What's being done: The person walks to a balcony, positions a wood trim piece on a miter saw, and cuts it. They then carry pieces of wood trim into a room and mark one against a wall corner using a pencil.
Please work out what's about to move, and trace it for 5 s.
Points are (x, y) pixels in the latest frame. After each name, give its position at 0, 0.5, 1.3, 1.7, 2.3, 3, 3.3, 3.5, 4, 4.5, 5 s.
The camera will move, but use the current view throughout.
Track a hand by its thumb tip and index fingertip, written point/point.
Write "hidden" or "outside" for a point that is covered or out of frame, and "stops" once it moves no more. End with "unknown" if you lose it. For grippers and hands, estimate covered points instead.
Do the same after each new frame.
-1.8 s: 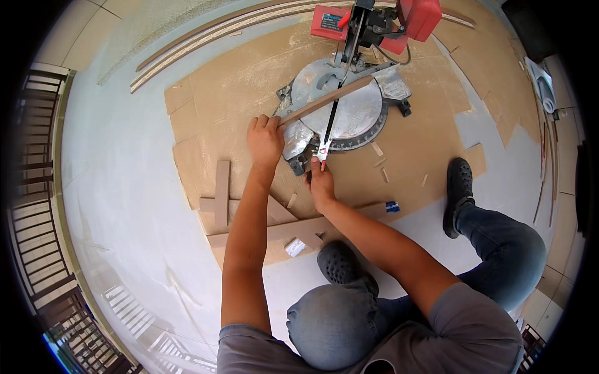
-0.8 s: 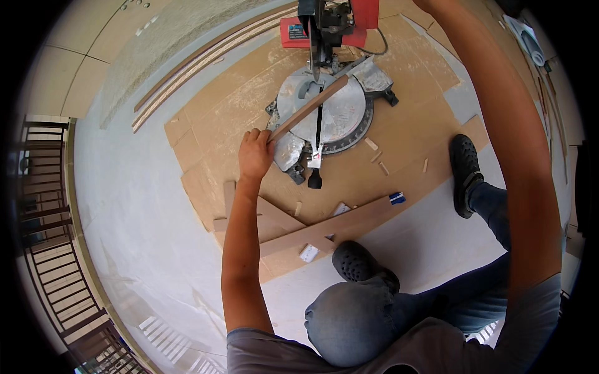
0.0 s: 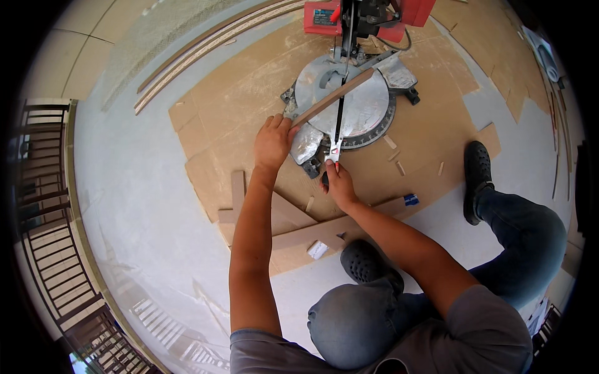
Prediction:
red miter saw: (349, 65) (352, 64) (358, 63) (359, 66) (356, 77) (354, 84) (355, 86) (355, 87) (352, 92) (351, 91) (354, 73)
medium brown wood trim piece: (327, 101) (331, 100) (339, 99) (330, 103) (324, 107) (318, 111) (316, 112) (317, 112) (316, 108) (311, 112) (311, 111)
red pencil: (337, 167) (343, 166) hidden hidden hidden hidden hidden hidden (423, 61) (429, 24) outside
right hand: (328, 160)/(323, 172) (339, 157)/(337, 169) outside outside (406, 10)/(409, 3) (402, 17)/(411, 6) (402, 23)/(406, 10) (405, 27)/(410, 12) (395, 56)/(407, 40) (385, 107)/(405, 80) outside

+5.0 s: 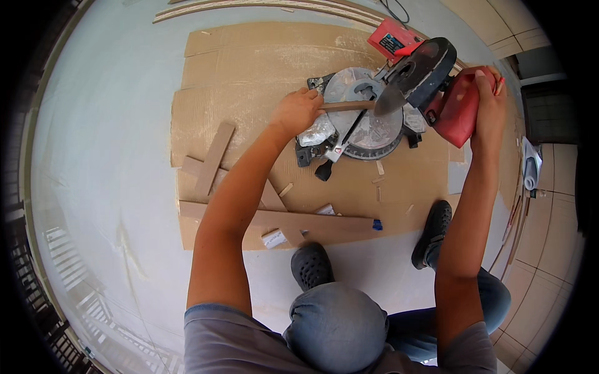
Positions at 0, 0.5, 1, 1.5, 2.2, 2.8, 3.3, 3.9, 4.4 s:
red miter saw: (393, 98) (395, 86) (395, 86) (395, 86) (395, 86) (395, 86) (395, 86) (395, 86) hidden
medium brown wood trim piece: (346, 106) (339, 108) (278, 151) (295, 140) (295, 140) (295, 140) (295, 140) hidden hidden
short brown wood trim piece: hidden (388, 104) (395, 109) (393, 124) (433, 138) (554, 260) (550, 307) (547, 273) (563, 198)
long brown wood trim piece: (279, 220) (279, 220) (279, 220) (281, 215) (231, 282) (220, 360) hidden hidden hidden
red pencil: (500, 86) (488, 94) (410, 111) (397, 140) (432, 151) (548, 280) (547, 315) (548, 277) (563, 206)
left hand: (323, 113)/(318, 105) (294, 117)/(297, 106) (223, 153)/(228, 140) (295, 233)/(299, 209) (262, 289)/(271, 270) outside unknown
right hand: (478, 71)/(478, 69) (481, 83)/(470, 83) (404, 112)/(406, 103) (399, 141)/(398, 124) (431, 154)/(430, 141) (547, 282)/(549, 271) unknown

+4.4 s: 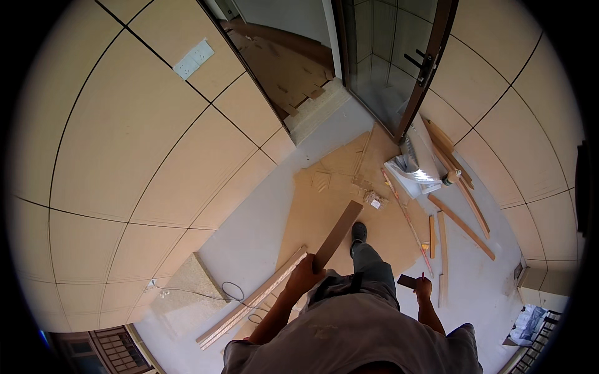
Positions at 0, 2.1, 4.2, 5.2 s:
short brown wood trim piece: (408, 281) (235, 3) outside outside
long brown wood trim piece: (334, 240) (226, 27) (202, 14) outside
red pencil: (423, 276) (239, 3) hidden outside
left hand: (323, 271)/(312, 260) (222, 19)/(221, 20) (203, 8)/(204, 7) outside
right hand: (419, 279)/(415, 284) (237, 6)/(238, 6) outside/(206, 1) outside

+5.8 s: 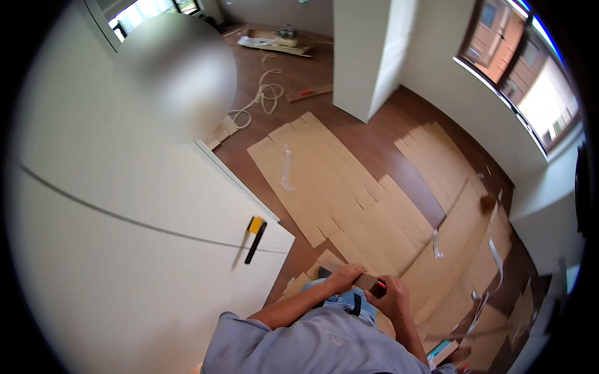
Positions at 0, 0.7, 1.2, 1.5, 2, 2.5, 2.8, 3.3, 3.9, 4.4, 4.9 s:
short brown wood trim piece: (378, 289) (361, 123) (321, 77) (306, 62) (288, 46) (286, 39) (290, 34) (305, 39) (348, 59) (360, 76) (362, 77)
long brown wood trim piece: (350, 273) (342, 150) (309, 100) (293, 80) (278, 64) (270, 51) (272, 41) (300, 28) (348, 52) (369, 64) (371, 69)
red pencil: (381, 285) (358, 121) (312, 84) (305, 68) (297, 51) (292, 40) (294, 34) (308, 40) (341, 61) (361, 76) (361, 77)
left hand: (356, 282)/(365, 270) (345, 150)/(343, 152) (313, 98)/(317, 103) (300, 77)/(307, 81) (284, 61)/(286, 64) (284, 49)/(287, 51) (287, 41)/(287, 45) (302, 33)/(302, 35) (340, 53)/(340, 56) (364, 68)/(364, 68) (369, 72)/(369, 71)
right hand: (367, 294)/(380, 281) (361, 128)/(359, 119) (317, 86)/(312, 80) (302, 67)/(297, 62) (289, 51)/(285, 48) (289, 39)/(289, 41) (289, 35)/(290, 36) (307, 38)/(308, 40) (349, 59)/(347, 59) (359, 74)/(358, 77) (361, 76)/(359, 77)

